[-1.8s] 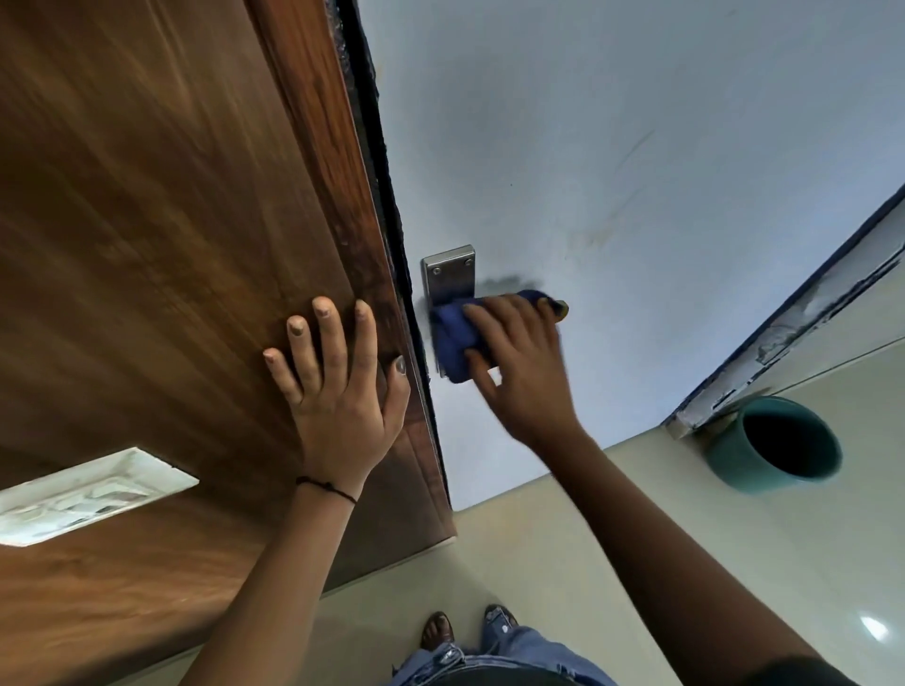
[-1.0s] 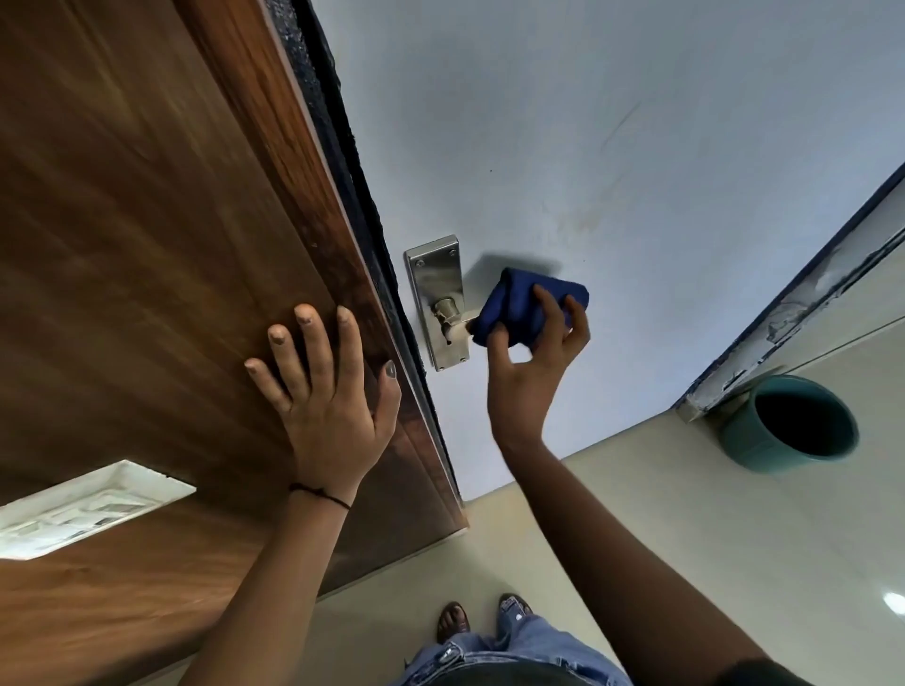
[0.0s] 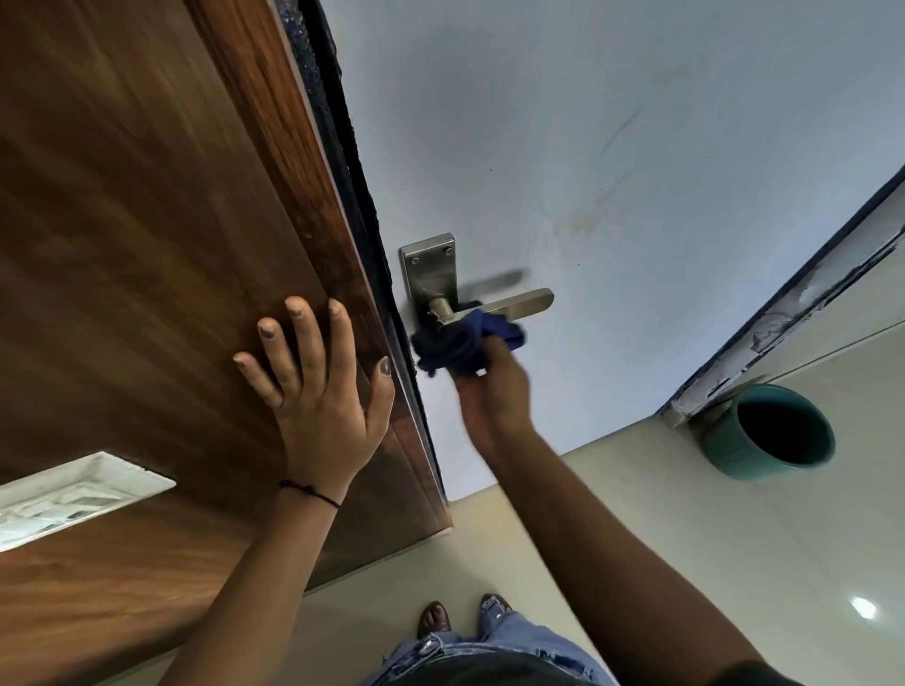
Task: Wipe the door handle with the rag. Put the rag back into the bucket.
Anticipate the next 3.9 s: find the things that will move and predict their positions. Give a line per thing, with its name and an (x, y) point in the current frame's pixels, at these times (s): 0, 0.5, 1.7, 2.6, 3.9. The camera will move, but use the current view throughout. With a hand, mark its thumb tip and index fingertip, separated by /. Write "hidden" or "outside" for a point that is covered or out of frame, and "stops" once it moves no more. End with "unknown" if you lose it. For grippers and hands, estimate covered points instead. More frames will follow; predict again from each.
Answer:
dark blue rag: (465, 342) (523, 324) (491, 307) (448, 365) outside
left hand: (378, 353)/(329, 301) (378, 355)/(329, 300) (395, 342)/(327, 295) (401, 351)/(330, 297) outside
right hand: (478, 342)/(475, 327) (518, 336)/(524, 326) (482, 340)/(475, 294) (441, 370)/(447, 345) outside

